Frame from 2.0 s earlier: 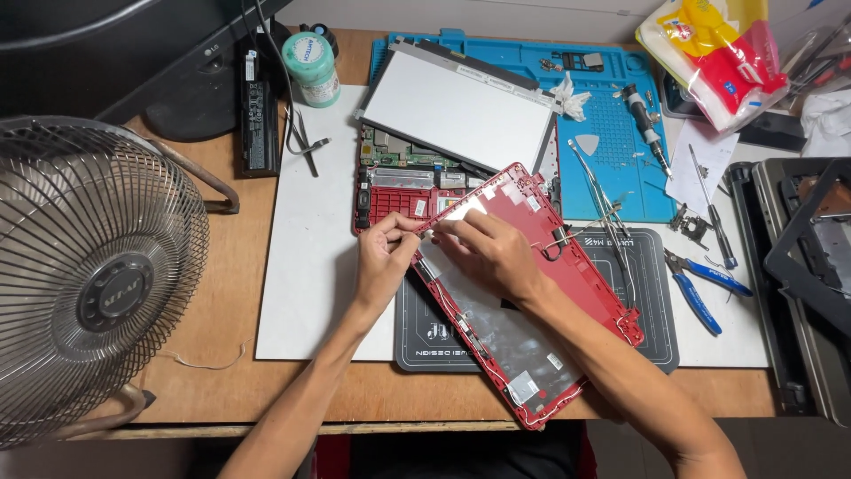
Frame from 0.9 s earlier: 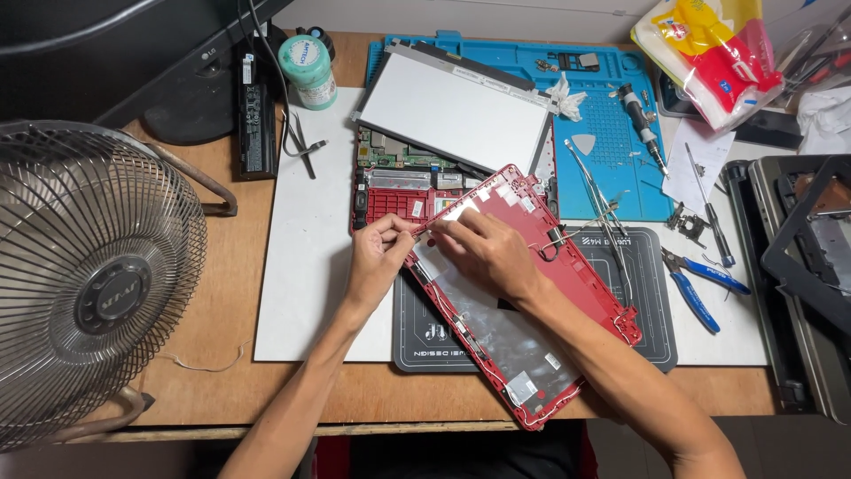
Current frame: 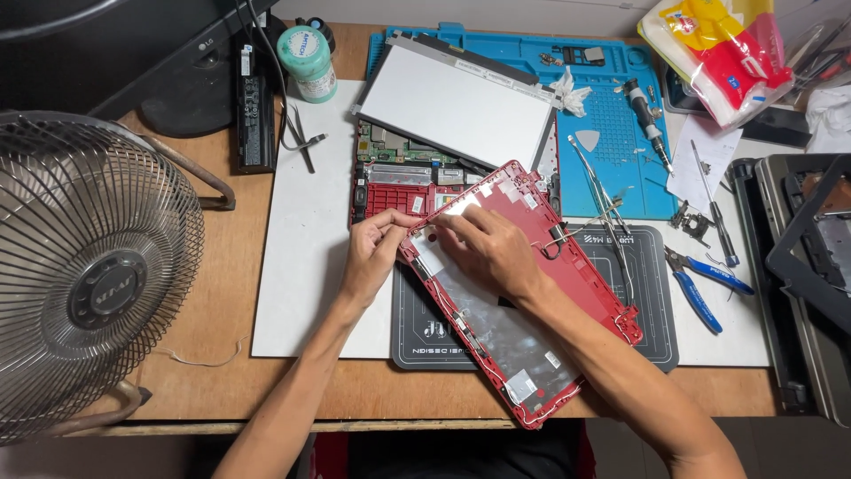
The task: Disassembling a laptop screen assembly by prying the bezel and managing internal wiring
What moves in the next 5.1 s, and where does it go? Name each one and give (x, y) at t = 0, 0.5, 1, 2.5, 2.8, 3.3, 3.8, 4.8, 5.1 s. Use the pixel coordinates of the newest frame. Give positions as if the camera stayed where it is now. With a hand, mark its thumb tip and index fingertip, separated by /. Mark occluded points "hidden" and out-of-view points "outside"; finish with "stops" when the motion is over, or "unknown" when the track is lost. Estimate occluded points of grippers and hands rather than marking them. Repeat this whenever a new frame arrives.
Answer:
right hand: (441, 229)/(433, 223) (445, 229)/(438, 224) (446, 231)/(443, 226) (440, 229)/(435, 225) (441, 233)/(436, 230) (439, 235)/(435, 232) (440, 233)/(437, 228) (445, 245)/(445, 239) (444, 240)/(441, 233)

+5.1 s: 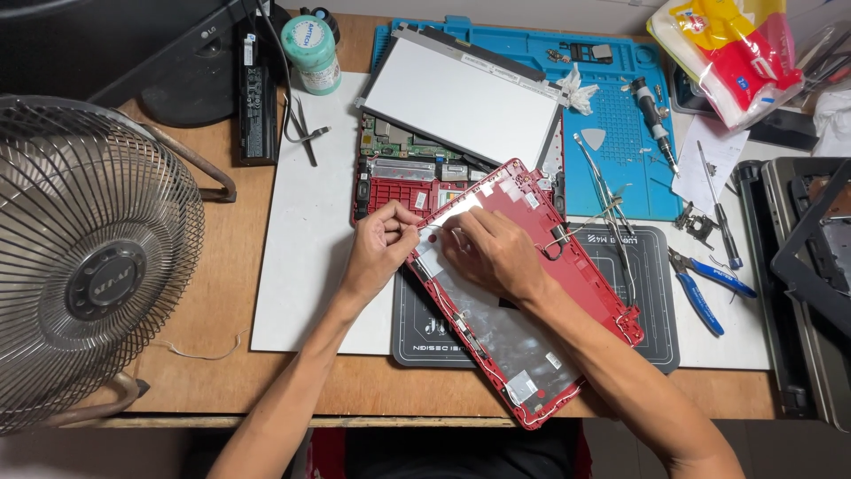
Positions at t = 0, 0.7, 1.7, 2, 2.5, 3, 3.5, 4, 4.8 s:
right hand: (448, 237)/(445, 231) (446, 228)/(447, 223) (439, 239)/(442, 234) (445, 233)/(446, 229) (440, 224)/(440, 219) (439, 219)/(438, 216) (442, 215)/(442, 210) (451, 234)/(452, 229) (437, 233)/(435, 226)

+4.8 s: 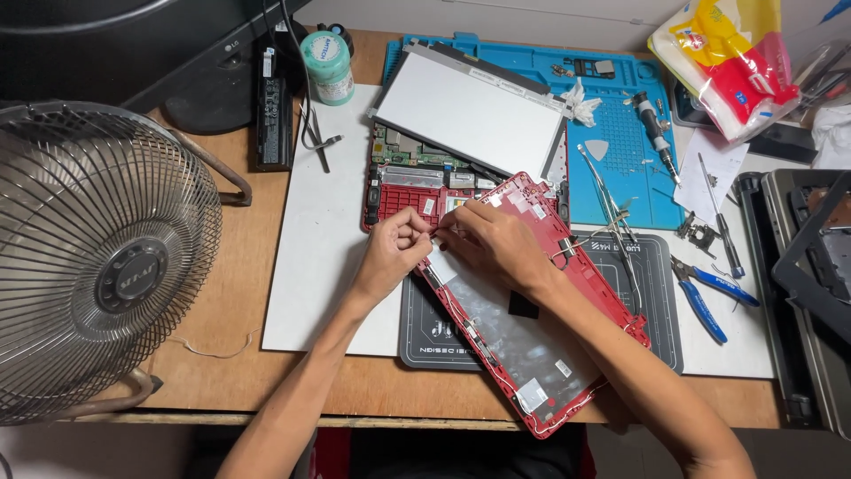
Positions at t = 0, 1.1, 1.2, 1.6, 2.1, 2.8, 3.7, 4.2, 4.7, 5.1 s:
right hand: (446, 236)/(444, 229) (463, 248)/(452, 240) (462, 251)/(450, 241) (460, 254)/(447, 244) (458, 238)/(456, 229) (465, 224)/(466, 219) (468, 214)/(469, 212) (467, 220)/(469, 217) (466, 228)/(467, 227) (467, 234)/(465, 233)

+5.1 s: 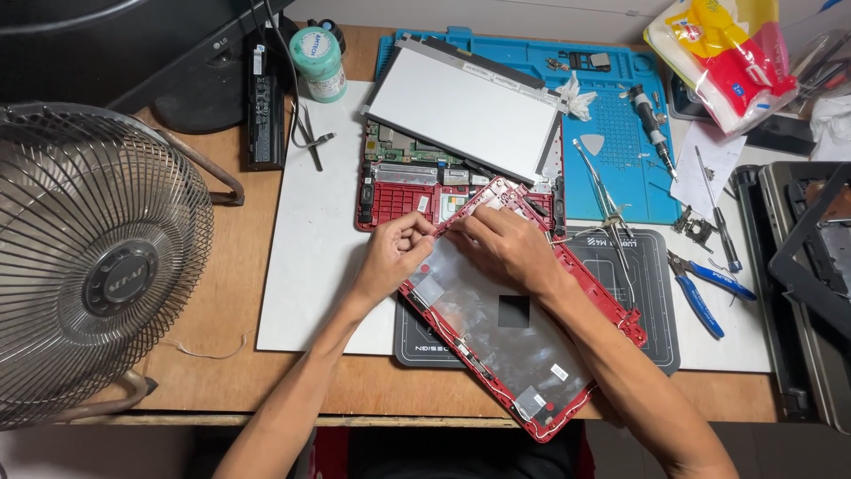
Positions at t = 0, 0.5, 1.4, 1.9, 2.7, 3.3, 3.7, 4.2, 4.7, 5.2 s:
left hand: (429, 242)/(436, 237) (431, 244)/(434, 244) (437, 240)/(435, 245) (430, 240)/(441, 231) (433, 243)/(439, 234) (436, 238)/(439, 235) (442, 233)/(445, 235) stops

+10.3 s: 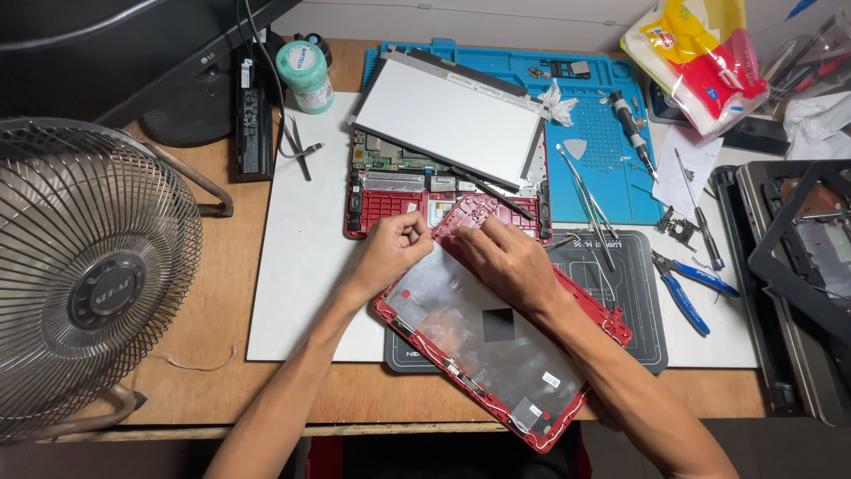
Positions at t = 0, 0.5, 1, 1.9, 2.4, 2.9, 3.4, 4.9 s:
left hand: (433, 243)/(430, 247) (433, 241)/(429, 247) (433, 242)/(430, 246) (429, 239)/(442, 229) (432, 246)/(437, 246) (439, 252)/(440, 252) stops

